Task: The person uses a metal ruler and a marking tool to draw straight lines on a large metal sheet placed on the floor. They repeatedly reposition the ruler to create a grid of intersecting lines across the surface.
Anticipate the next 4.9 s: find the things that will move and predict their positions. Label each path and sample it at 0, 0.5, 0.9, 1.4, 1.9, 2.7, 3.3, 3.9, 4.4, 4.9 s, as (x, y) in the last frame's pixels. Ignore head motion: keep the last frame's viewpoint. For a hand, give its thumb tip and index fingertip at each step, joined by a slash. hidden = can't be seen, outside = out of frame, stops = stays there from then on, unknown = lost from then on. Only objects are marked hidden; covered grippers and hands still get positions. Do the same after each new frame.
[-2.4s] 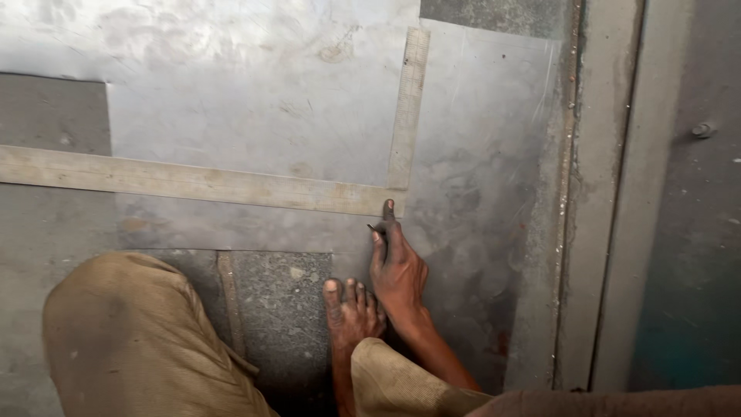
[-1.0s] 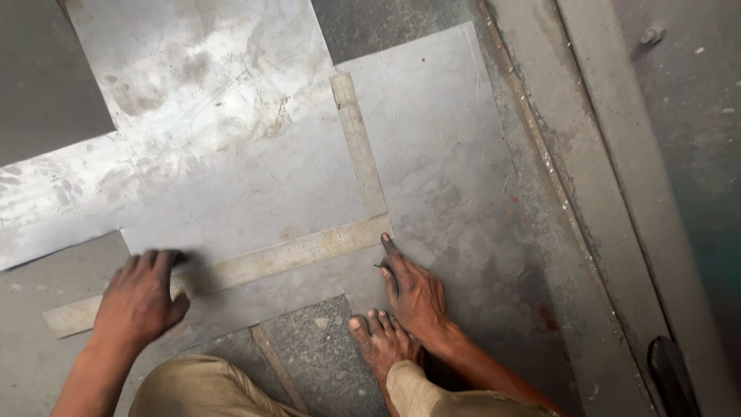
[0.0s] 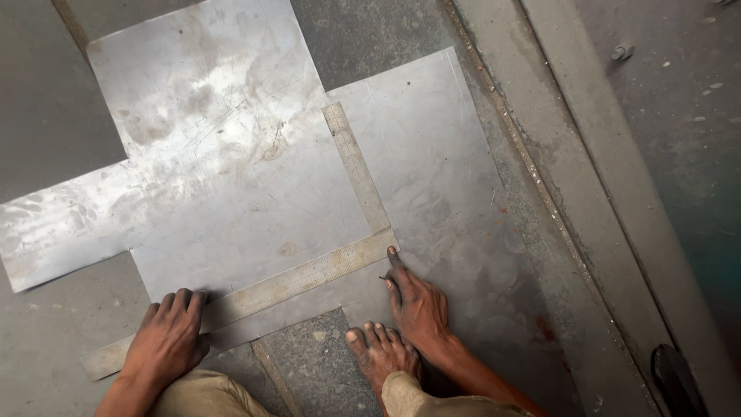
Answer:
L-shaped metal square ruler: (281, 287) (273, 278) (277, 277) (278, 277) (276, 279) (273, 281) (269, 282) (229, 302) stops
small brass-colored marking scriber: (384, 278) (380, 272) (440, 212) (364, 104) (407, 248) (402, 173) (353, 124) (345, 299) (346, 296) (334, 293)
left hand: (201, 345)/(195, 295) (212, 286)/(193, 299) (217, 286)/(196, 302) (217, 285)/(197, 303) (218, 286)/(197, 301) (212, 293)/(194, 305) (200, 295)/(204, 293) (148, 323)/(150, 320) (161, 323)/(177, 311) (178, 321)/(169, 316)
right hand: (390, 281)/(391, 270) (388, 278)/(388, 250) (450, 221)/(447, 206) (360, 352)/(362, 330) (416, 265)/(406, 234) (406, 189)/(411, 166) (368, 141)/(353, 120) (361, 299)/(354, 272) (360, 297)/(356, 291) (346, 294)/(343, 291)

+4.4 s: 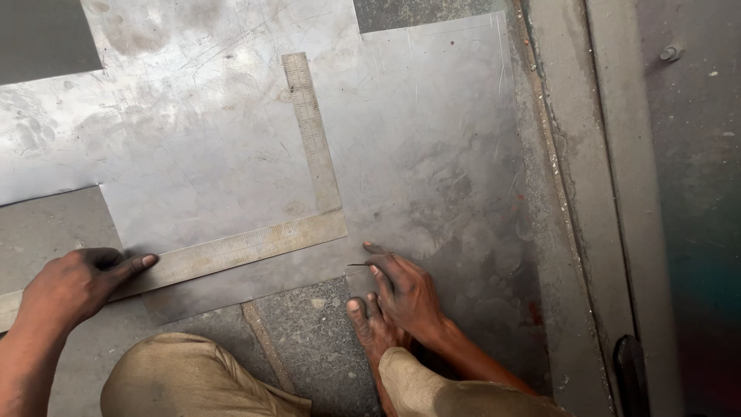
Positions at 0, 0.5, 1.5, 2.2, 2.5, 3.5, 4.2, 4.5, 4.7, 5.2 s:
L-shaped metal square ruler: (211, 257) (214, 255) (209, 253) (208, 255) (204, 258) (110, 272) (37, 204) (84, 104) (107, 107) (118, 156)
small brass-colored marking scriber: (359, 265) (343, 260) (355, 205) (386, 196) (366, 144) (393, 236) (399, 210) (376, 191) (272, 250) hidden
left hand: (132, 271)/(150, 259) (154, 271)/(141, 264) (159, 252)/(133, 265) (154, 259)/(124, 276) (155, 261)/(124, 278) (66, 262)/(47, 283) (72, 265)/(16, 268) (154, 169)/(105, 177) (166, 178)/(125, 200) (159, 180)/(84, 137)
right hand: (374, 268)/(370, 261) (357, 263)/(352, 259) (362, 219)/(350, 189) (388, 217)/(390, 183) (370, 164)/(371, 127) (401, 253)/(400, 237) (401, 223)/(403, 212) (374, 204)/(376, 193) (274, 255)/(266, 241) (187, 340)/(156, 306)

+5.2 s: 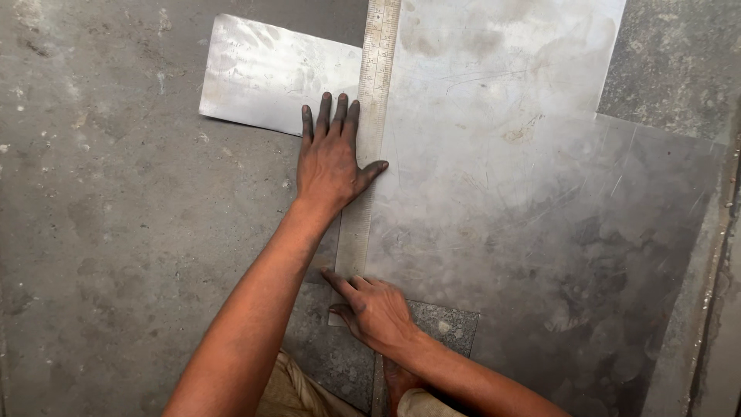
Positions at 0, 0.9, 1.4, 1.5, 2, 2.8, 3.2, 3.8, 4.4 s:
L-shaped metal square ruler: (369, 133) (374, 140) (374, 147) (374, 148) (374, 147) (374, 140) (372, 145) (366, 142) (367, 141)
small brass-colored marking scriber: hidden hidden hidden hidden (422, 216) (378, 240) (359, 291) (330, 300) (331, 300)
left hand: (384, 165)/(353, 106) (384, 169)/(380, 114) (384, 170)/(380, 114) (385, 169)/(379, 113) (386, 171)/(381, 115) (377, 156)/(380, 112) (382, 162)/(370, 111) stops
right hand: (334, 312)/(326, 269) (327, 316)/(325, 272) (327, 312)/(325, 272) (327, 312)/(325, 270) (428, 225)/(425, 207) (376, 252)/(375, 222) (370, 299)/(365, 274) (330, 308)/(320, 272) (331, 309)/(319, 273)

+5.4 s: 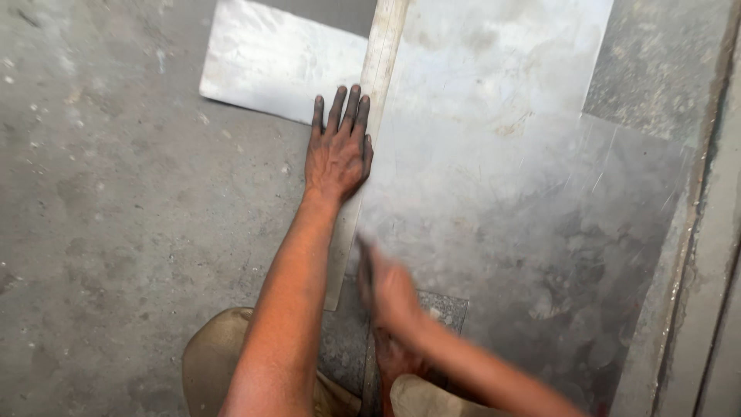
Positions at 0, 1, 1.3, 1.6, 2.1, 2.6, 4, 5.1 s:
L-shaped metal square ruler: (372, 125) (375, 95) (375, 61) (369, 56) (364, 81) (380, 95) (402, 202) (406, 200)
small brass-colored marking scriber: (364, 250) hidden hidden hidden hidden hidden (504, 65) (463, 96)
left hand: (368, 138)/(365, 95) (349, 210)/(294, 182) (351, 207)/(310, 189) (349, 214)/(312, 199) (348, 202)/(309, 183) (358, 206)/(313, 191) (396, 295)/(378, 302) (398, 292)/(376, 302)
right hand: (367, 270)/(363, 236) outside outside outside outside outside (507, 68)/(494, 61) (473, 87)/(462, 92)

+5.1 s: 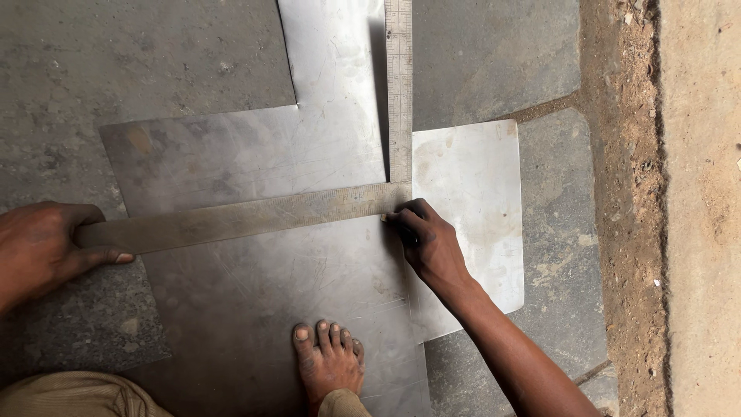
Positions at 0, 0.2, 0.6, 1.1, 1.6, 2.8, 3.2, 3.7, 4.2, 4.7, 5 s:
L-shaped metal square ruler: (261, 217) (261, 214) (260, 216) (260, 217) (238, 219) (247, 227) (253, 225) (249, 224) (247, 224) (231, 231) (234, 232)
small brass-colored marking scriber: (389, 219) (388, 217) (389, 217) (389, 217) (402, 244) (374, 222) (371, 223) (367, 224) (378, 242) (389, 260) (377, 261)
left hand: (127, 261)/(97, 241) (131, 261)/(98, 240) (127, 263)/(99, 245) (128, 261)/(102, 249) (295, 304)/(295, 311) (302, 337)/(331, 333) (194, 282)/(178, 271) (111, 278)/(81, 262) (109, 279)/(75, 261) (92, 283)/(68, 267) (84, 289)/(60, 270)
right hand: (401, 225)/(392, 217) (399, 225)/(391, 217) (405, 265)/(399, 261) (406, 230)/(392, 217) (407, 258)/(405, 248) (390, 235)/(378, 220) (399, 279)/(400, 288) (390, 240)/(372, 223) (386, 260)/(384, 267) (395, 275)/(392, 254) (386, 275)/(378, 254)

